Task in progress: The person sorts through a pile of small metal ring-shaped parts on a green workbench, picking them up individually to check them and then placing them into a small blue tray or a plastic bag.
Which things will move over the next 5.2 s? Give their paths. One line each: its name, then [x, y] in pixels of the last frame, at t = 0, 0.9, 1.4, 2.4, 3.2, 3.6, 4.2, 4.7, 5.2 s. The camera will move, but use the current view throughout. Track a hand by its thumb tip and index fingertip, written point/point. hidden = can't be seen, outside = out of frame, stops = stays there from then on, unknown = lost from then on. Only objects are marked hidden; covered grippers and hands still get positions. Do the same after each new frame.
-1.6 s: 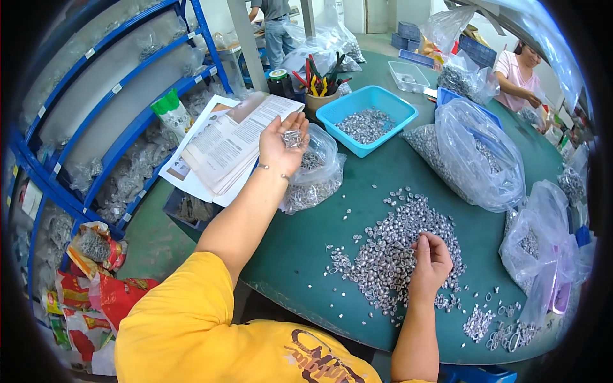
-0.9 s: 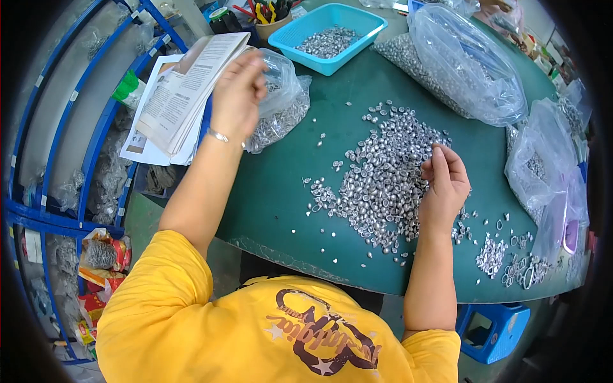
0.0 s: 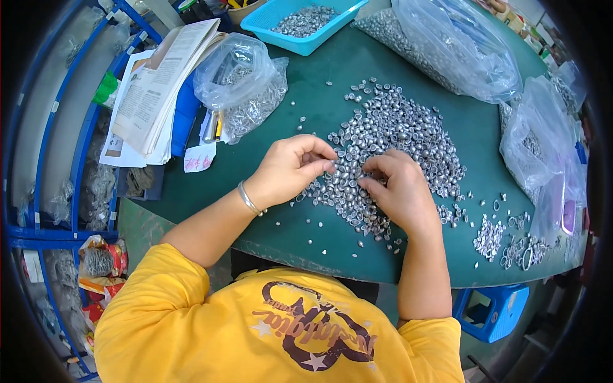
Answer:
small silver metal part: [332, 164] [334, 174] [338, 176] [334, 174] hidden hidden hidden hidden hidden
small silver metal part: hidden [364, 179] [362, 173] [341, 171] hidden hidden hidden hidden hidden
left hand: [329, 165]/[333, 159] [330, 179]/[336, 161] [332, 180]/[337, 170] [328, 183]/[327, 172] [328, 170]/[329, 164] [334, 170]/[335, 163] [341, 188]/[342, 185] [255, 256]/[258, 253] [243, 314]/[244, 312]
right hand: [370, 180]/[372, 172] [371, 184]/[371, 173] [367, 174]/[357, 164] [349, 173]/[341, 164] [513, 63]/[517, 54] [449, 179]/[440, 174] [354, 231]/[361, 203] [411, 275]/[418, 263] [404, 295]/[405, 290]

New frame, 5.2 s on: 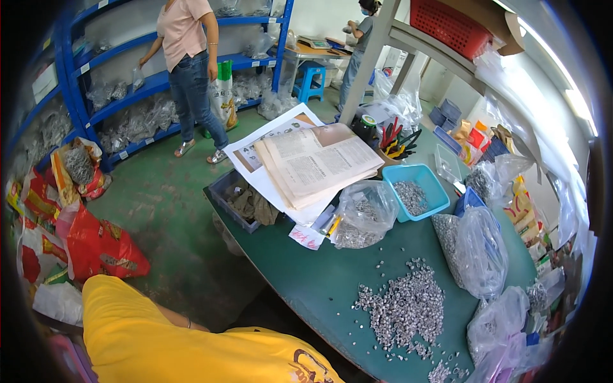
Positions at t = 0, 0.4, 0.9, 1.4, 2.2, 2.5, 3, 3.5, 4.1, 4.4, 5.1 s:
stack of printed papers: [308, 161] [308, 161] [308, 161] [309, 163] [307, 140] [325, 121] [325, 121] [320, 123] [321, 121] [330, 117] [324, 122]
left hand: [207, 350]/[207, 349] [207, 357]/[208, 356] [210, 352]/[210, 351] [266, 245]/[274, 240] [273, 191]/[273, 167] [285, 156]/[287, 140] [288, 163]/[289, 140] [289, 164]/[288, 140] [291, 162]/[290, 135] [289, 164]/[289, 133] [272, 131]/[272, 130]
right hand: outside/[384, 382] [378, 324]/[376, 320] [319, 228]/[314, 191] [295, 199]/[305, 177] [325, 173]/[325, 158] [357, 147]/[358, 139] [358, 148]/[358, 140] [356, 150]/[358, 143] [359, 145]/[360, 139] [368, 140]/[367, 133] [362, 145]/[363, 137]

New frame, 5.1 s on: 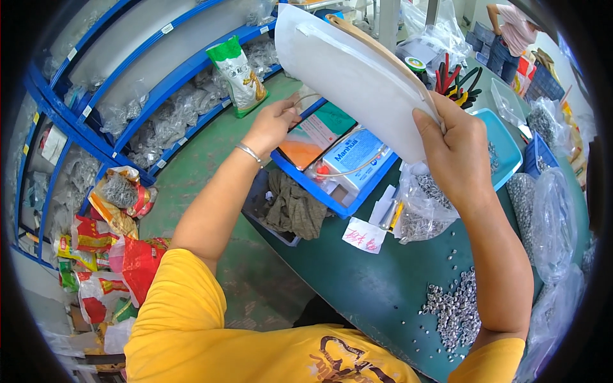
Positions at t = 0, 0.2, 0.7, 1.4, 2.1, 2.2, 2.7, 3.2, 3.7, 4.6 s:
stack of printed papers: [356, 80] [349, 85] [342, 94] [351, 116] [353, 101] [350, 102] [359, 136] stops
left hand: [293, 108]/[295, 104] [291, 108]/[295, 105] [282, 105]/[289, 107] [225, 99]/[261, 104] unknown
right hand: [420, 114]/[418, 99] [417, 117]/[416, 109] [405, 127]/[406, 117] [378, 167]/[377, 159] [389, 146]/[391, 134] [384, 145]/[387, 135] [408, 213]/[409, 196] [442, 350]/[448, 343] [445, 364]/[453, 360] [474, 355]/[478, 351]

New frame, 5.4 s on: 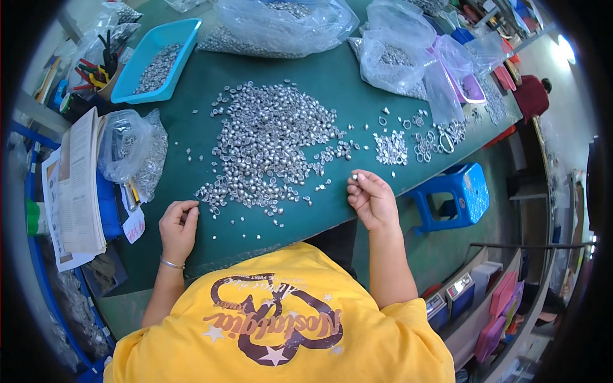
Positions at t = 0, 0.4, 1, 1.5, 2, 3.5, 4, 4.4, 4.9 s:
handful of silver metal caps: [355, 177] [361, 182] [367, 176] [333, 181] [292, 186] [339, 198] [349, 175] [356, 159] hidden
left hand: [195, 209]/[195, 206] [193, 209]/[195, 206] [192, 209]/[193, 207] [230, 190]/[235, 186] [283, 186]/[287, 182] [241, 166]/[242, 150] [247, 180]/[245, 155] [246, 180]/[245, 154] unknown
right hand: [361, 174]/[355, 172] [368, 182]/[361, 179] [370, 177]/[367, 170] [348, 163]/[351, 157] [294, 190]/[305, 177] [342, 183]/[333, 182] [349, 159]/[353, 154] [356, 166]/[355, 154] [358, 150]/[362, 143]

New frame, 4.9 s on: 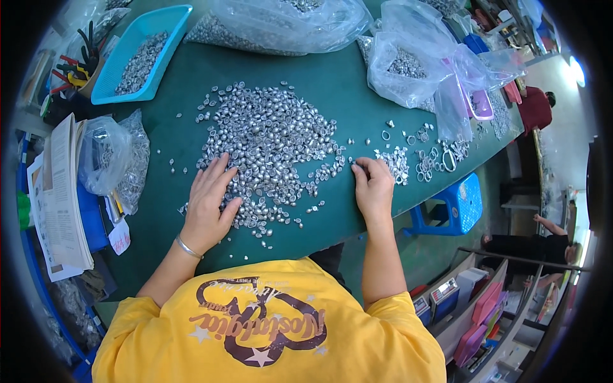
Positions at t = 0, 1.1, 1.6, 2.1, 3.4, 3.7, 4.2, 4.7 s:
handful of silver metal caps: hidden hidden [378, 168] hidden hidden [341, 160] [354, 164] [369, 169]
right hand: [358, 165]/[362, 158] [364, 140]/[365, 135] [385, 163]/[374, 164] [338, 176]/[339, 171] [343, 155]/[346, 150] [343, 162]/[343, 158] [342, 150]/[343, 144] [371, 159]/[364, 153]

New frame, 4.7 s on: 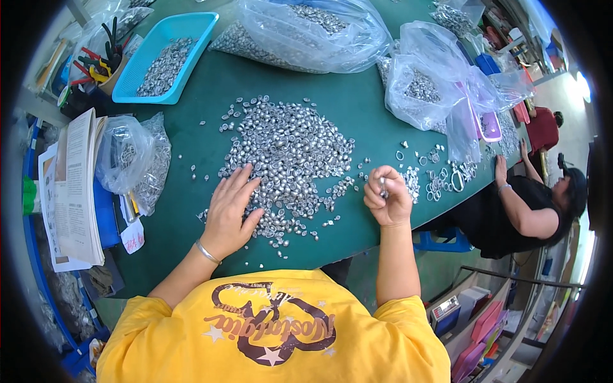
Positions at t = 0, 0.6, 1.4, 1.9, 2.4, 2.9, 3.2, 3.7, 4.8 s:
handful of silver metal caps: [383, 187] [351, 173] hidden hidden hidden [329, 197] [319, 193] hidden hidden
left hand: [259, 210]/[256, 181] [259, 210]/[256, 181] [291, 219]/[289, 211] [287, 215]/[288, 207] [156, 77]/[155, 75] [252, 197]/[245, 171] [263, 207]/[250, 174] stops
right hand: [385, 177]/[379, 171] [351, 177]/[351, 169] [299, 213]/[303, 208] [300, 216]/[300, 209] [342, 189]/[330, 189] [355, 179]/[324, 167] [316, 174]/[306, 171] [344, 23]/[337, 22] [333, 172]/[334, 165]

